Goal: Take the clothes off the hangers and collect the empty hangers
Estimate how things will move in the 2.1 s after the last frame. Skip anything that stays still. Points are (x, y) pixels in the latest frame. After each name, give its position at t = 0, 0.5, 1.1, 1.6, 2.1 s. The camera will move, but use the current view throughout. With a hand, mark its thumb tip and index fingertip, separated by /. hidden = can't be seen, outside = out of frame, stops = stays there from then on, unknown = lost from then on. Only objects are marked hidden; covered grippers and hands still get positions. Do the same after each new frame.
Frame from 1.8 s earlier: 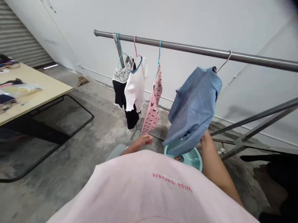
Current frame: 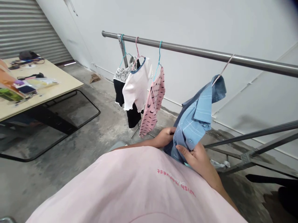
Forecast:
blue collared shirt: (195, 121) (193, 120) (191, 117) (191, 116) (175, 137)
left hand: (184, 139)/(183, 139) (186, 142)/(184, 139) (181, 141)/(183, 138) (179, 134)/(181, 133) (178, 136)/(182, 126)
right hand: (178, 145)/(177, 136) (174, 142)/(176, 143) (173, 141)/(173, 139) (173, 141)/(173, 136) (168, 149)/(165, 150)

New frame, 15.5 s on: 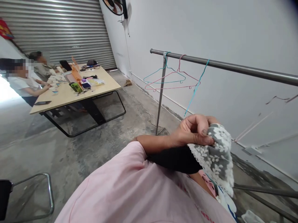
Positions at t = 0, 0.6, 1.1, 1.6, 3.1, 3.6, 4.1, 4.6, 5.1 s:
black garment with white lace: (205, 155) (232, 182) (200, 174) stops
pale pink hanger: (265, 115) (265, 115) (265, 115) (265, 115) (265, 115) (265, 115) (265, 115) (265, 115) (281, 124)
teal hanger: (196, 92) (196, 92) (196, 92) (196, 92) (196, 92) (196, 92) (216, 103) (280, 132) (280, 123)
pink hanger: (175, 79) (175, 79) (175, 79) (175, 79) (175, 79) (175, 79) (225, 106) (279, 135) (267, 130)
teal hanger: (164, 75) (164, 75) (164, 75) (164, 75) (164, 75) (168, 79) (213, 95) (271, 126) (267, 122)
left hand: (218, 143)/(195, 132) (196, 146)/(192, 143) (183, 144)/(180, 144) (177, 143)/(174, 144) (146, 82)/(145, 77) (173, 77)/(170, 75) (214, 97)/(214, 95) (271, 129)/(272, 122) (259, 134)/(255, 133)

